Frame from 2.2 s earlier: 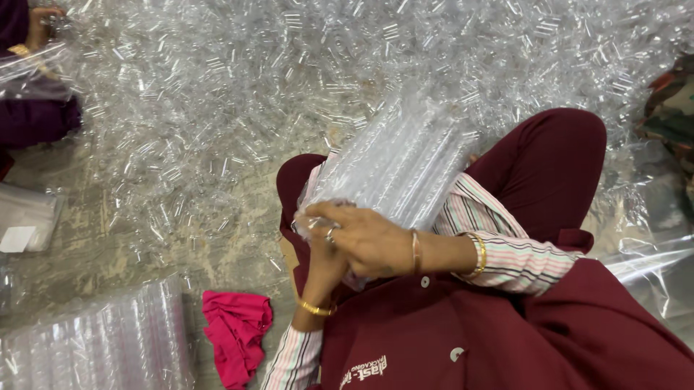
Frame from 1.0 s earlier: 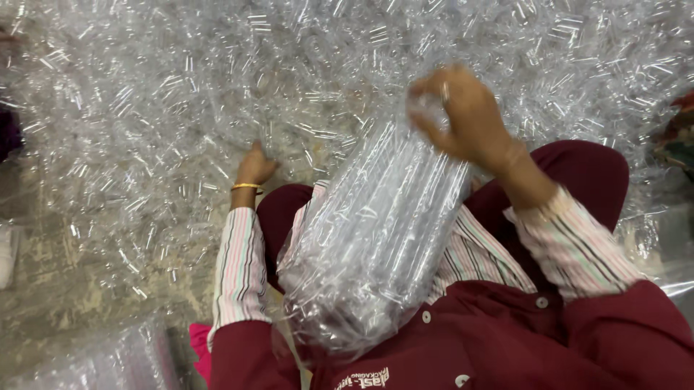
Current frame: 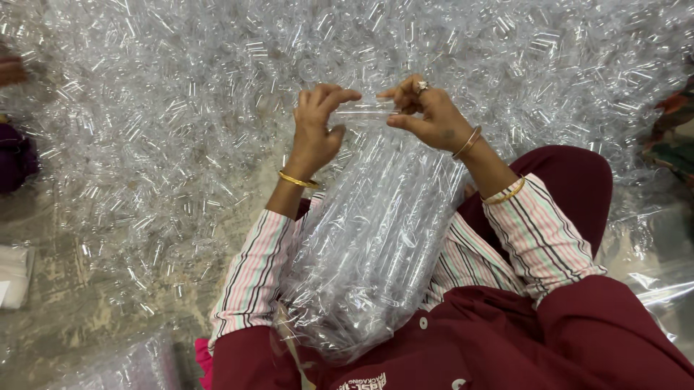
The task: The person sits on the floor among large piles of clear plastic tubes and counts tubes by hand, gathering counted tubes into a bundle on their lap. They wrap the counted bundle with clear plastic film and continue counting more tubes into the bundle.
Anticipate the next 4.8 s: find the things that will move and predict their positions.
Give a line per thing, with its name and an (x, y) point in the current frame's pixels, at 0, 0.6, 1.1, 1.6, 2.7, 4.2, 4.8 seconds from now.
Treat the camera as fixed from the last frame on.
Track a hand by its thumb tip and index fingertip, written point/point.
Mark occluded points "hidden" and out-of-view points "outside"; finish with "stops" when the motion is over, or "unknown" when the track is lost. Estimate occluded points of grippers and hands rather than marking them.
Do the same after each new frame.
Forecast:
stack of clear plastic tubes: (364, 109) (408, 72) (402, 87) (403, 91) (385, 91) (403, 92) (403, 92)
left hand: (335, 128)/(349, 94) (374, 38)/(364, 9) (344, 52)/(319, 35) (303, 110)/(306, 109) (315, 136)/(309, 107) (296, 75)/(273, 55) (347, 154)/(339, 113)
right hand: (390, 119)/(397, 100) (423, 77)/(398, 88) (409, 76)/(393, 77) (411, 75)/(390, 94) (396, 87)/(376, 96) (430, 73)/(385, 79) (429, 71)/(383, 78)

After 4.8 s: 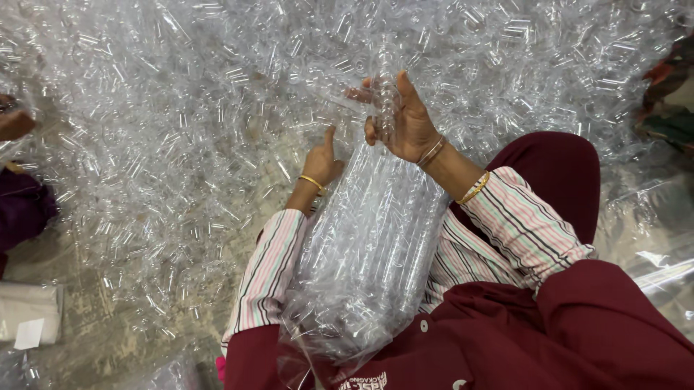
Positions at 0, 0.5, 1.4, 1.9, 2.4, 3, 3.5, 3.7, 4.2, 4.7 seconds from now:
stack of clear plastic tubes: (386, 95) (383, 96) (377, 124) (288, 176) (283, 214) (321, 239) (331, 209) hidden hidden hidden
left hand: (343, 160)/(331, 121) (315, 133)/(290, 100) (262, 118)/(289, 100) (232, 191)/(211, 138) (304, 268)/(282, 243) (313, 310)/(281, 289) (326, 259)/(308, 234) (239, 236)/(219, 224) (208, 220)/(191, 234) (290, 138)/(274, 120)
right hand: (408, 72)/(365, 83) (404, 71)/(364, 83) (392, 99)/(357, 125) (355, 185)/(351, 191) (323, 308)/(307, 316) (343, 278)/(291, 267) (339, 312)/(282, 321) (362, 251)/(325, 221) (473, 36)/outside (462, 22)/outside

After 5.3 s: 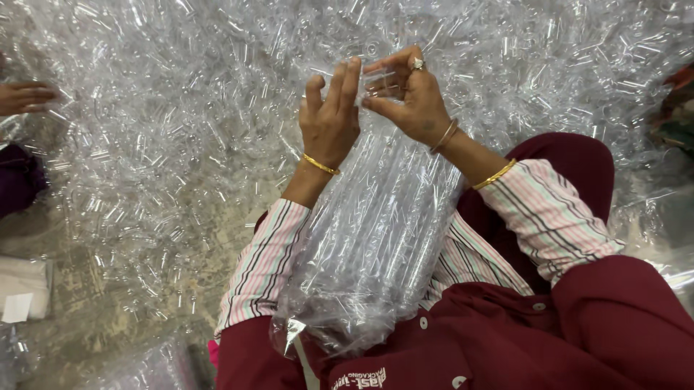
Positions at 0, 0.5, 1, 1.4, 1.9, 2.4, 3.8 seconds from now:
stack of clear plastic tubes: (363, 85) (368, 99) (356, 107) (371, 80) (371, 87) (380, 82) (388, 73)
left hand: (344, 95)/(350, 60) (371, 122)/(390, 110) (355, 106)/(325, 70) (316, 84)/(273, 41) (338, 123)/(325, 96) (304, 120)/(298, 91) (294, 124)/(286, 105)
right hand: (367, 101)/(387, 66) (373, 121)/(350, 81) (368, 126)/(352, 86) (382, 85)/(359, 50) (375, 89)/(361, 78) (389, 63)/(361, 79) (412, 50)/(362, 63)

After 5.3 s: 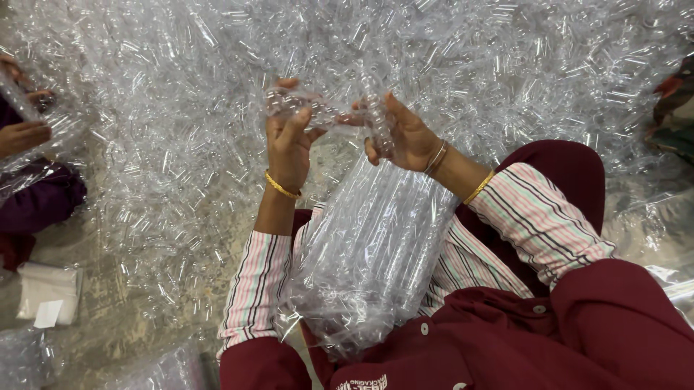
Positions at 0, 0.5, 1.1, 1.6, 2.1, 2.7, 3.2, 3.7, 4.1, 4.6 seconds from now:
clear plastic bag of stacked tubes: (369, 255) (369, 255) (369, 255) (384, 228) (374, 227) (371, 222) (369, 227) (380, 240) stops
stack of clear plastic tubes: (376, 110) (367, 129) (287, 198) (274, 274) (299, 274) (322, 217) hidden hidden hidden hidden
left hand: (306, 118)/(287, 80) (234, 118)/(250, 92) (247, 237)/(215, 210) (279, 314)/(259, 286) (292, 330)/(268, 310) (302, 239)/(277, 239) (284, 263)/(273, 262) (235, 304)/(229, 287) (193, 252)/(189, 266) (202, 204)/(207, 199)
right hand: (393, 91)/(355, 107) (385, 107)/(352, 138) (350, 198)/(348, 154) (354, 253)/(339, 256) (325, 278)/(278, 257) (323, 332)/(258, 337) (371, 333)/(353, 329) (373, 293)/(344, 238) (397, 156)/(395, 105) unknown

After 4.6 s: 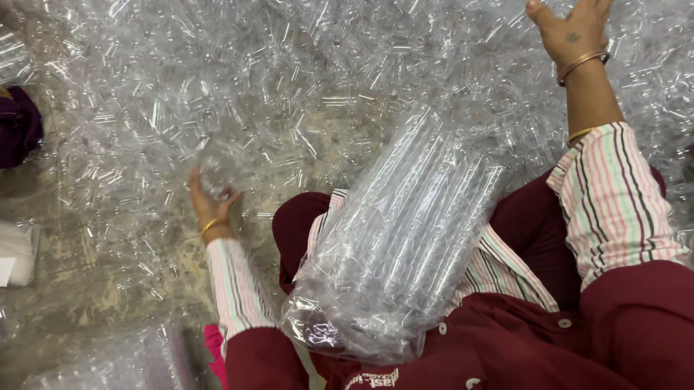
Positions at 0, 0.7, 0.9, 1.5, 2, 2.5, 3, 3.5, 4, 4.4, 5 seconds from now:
stack of clear plastic tubes: hidden hidden (440, 61) (425, 68) (543, 35) (535, 32) (493, 18) (499, 37) (517, 29) (512, 29) (508, 26)
left hand: (189, 169)/(193, 162) (341, 73)/(337, 68) (355, 53)/(354, 44) (378, 65)/(359, 27) (425, 57)/(420, 13) (449, 24)/outside outside (438, 54)/(434, 23) (371, 45)/(393, 18) (384, 77)/(408, 53) (390, 64)/(405, 41)

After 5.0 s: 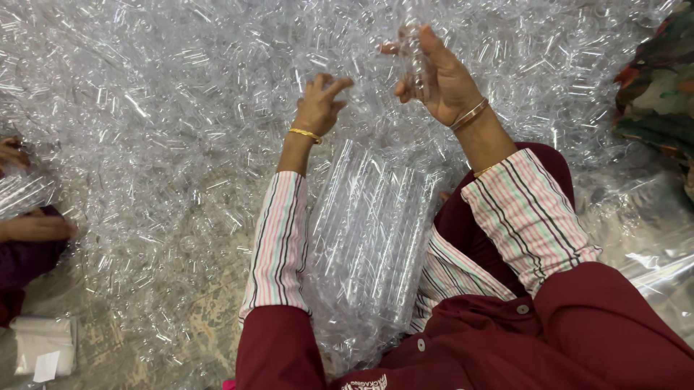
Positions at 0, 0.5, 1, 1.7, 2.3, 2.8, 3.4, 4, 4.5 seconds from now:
stack of clear plastic tubes: (413, 52) (407, 61) (396, 76) (395, 74) (416, 63) (397, 77) (322, 140) (313, 194) (147, 244)
left hand: (341, 103)/(347, 81) (319, 95)/(316, 68) (342, 132)/(343, 70) (348, 83)/(334, 44) (297, 51)/(285, 30) (302, 61)/(330, 51) (287, 139)/(271, 89) (303, 244)/(292, 211) (247, 267)/(220, 243)
right hand: (434, 30)/(399, 33) (414, 43)/(393, 51) (406, 59)/(377, 73) (410, 58)/(377, 78) (446, 27)/(400, 39) (418, 54)/(375, 72) (372, 156)/(353, 161) (372, 233)/(376, 226) (613, 190)/(634, 184)

